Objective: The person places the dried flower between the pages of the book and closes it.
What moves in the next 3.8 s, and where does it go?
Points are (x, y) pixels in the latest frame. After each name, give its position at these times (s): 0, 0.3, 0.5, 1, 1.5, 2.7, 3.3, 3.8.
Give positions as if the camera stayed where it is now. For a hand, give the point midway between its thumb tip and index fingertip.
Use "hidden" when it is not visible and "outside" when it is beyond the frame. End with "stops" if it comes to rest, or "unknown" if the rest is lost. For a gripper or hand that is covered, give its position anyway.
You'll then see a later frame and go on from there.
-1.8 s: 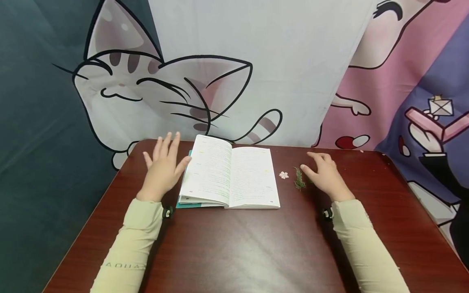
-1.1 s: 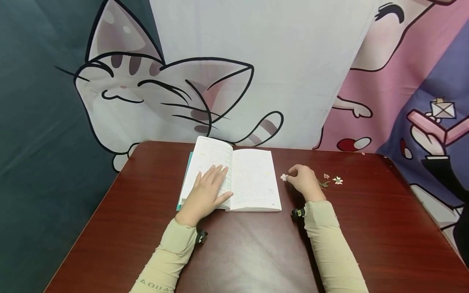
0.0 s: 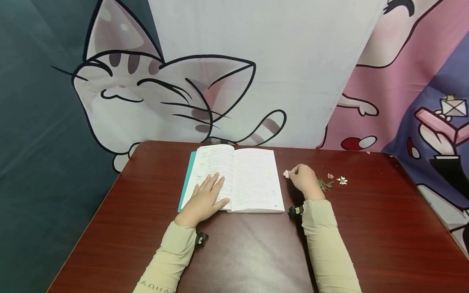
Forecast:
pale pink dried flower: (287, 173) (282, 169) (275, 168) (251, 172) (238, 175) stops
right hand: (293, 175) (289, 171) (283, 169) (255, 173) (242, 175) (243, 172) (261, 192) (263, 206)

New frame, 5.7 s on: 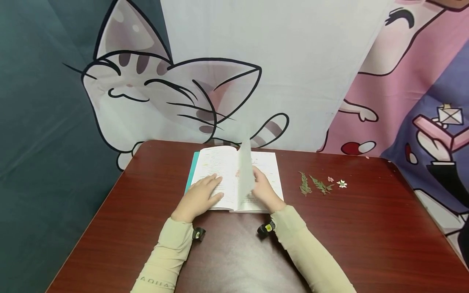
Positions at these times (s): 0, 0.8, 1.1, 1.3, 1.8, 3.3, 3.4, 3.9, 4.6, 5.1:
green dried fern sprig: (304, 185) (304, 185) (304, 185) (304, 185) (304, 185) (304, 183) (304, 183) (303, 183) (299, 176) (289, 170)
left hand: (220, 186) (209, 164) (222, 179) (223, 185) unknown
right hand: (242, 172) (232, 178) (230, 179) (231, 179) (237, 179) (310, 190) (311, 190) (315, 189) (307, 179) (294, 174)

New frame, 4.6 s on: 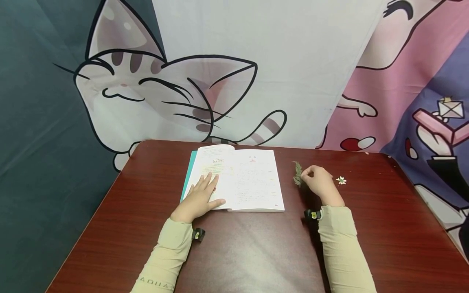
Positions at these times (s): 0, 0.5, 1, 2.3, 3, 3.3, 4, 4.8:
green dried fern sprig: (298, 174) (287, 168) (271, 169) (240, 174) stops
right hand: (306, 177) (292, 172) (276, 173) (244, 177) (252, 173) (263, 173) (278, 180) (278, 178)

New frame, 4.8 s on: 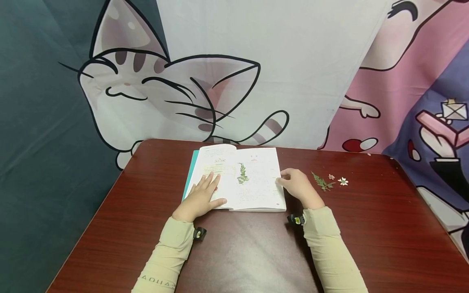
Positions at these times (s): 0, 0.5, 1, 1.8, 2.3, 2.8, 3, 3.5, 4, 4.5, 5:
right hand: (280, 178) (280, 174) (281, 171) (278, 164) (277, 164) (276, 165) (276, 166) (268, 169) unknown

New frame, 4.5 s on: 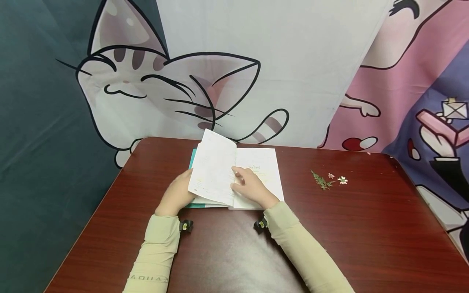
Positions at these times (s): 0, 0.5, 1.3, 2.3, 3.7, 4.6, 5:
green dried fern sprig: (320, 181) (320, 181) (320, 181) hidden (318, 181) (312, 163) (298, 159)
left hand: (203, 176) (199, 165) (218, 189) (218, 190) unknown
right hand: (231, 176) (228, 177) (229, 177) (289, 165) (329, 192) (318, 173) (304, 167)

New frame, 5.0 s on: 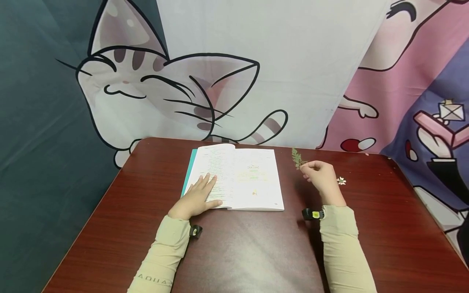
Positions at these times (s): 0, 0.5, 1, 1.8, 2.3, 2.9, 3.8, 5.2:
green dried fern sprig: (297, 160) (279, 158) (256, 163) (244, 173) (240, 176) stops
right hand: (302, 168) (282, 167) (261, 174) (252, 182) (246, 186) (243, 189) (279, 171) (268, 160)

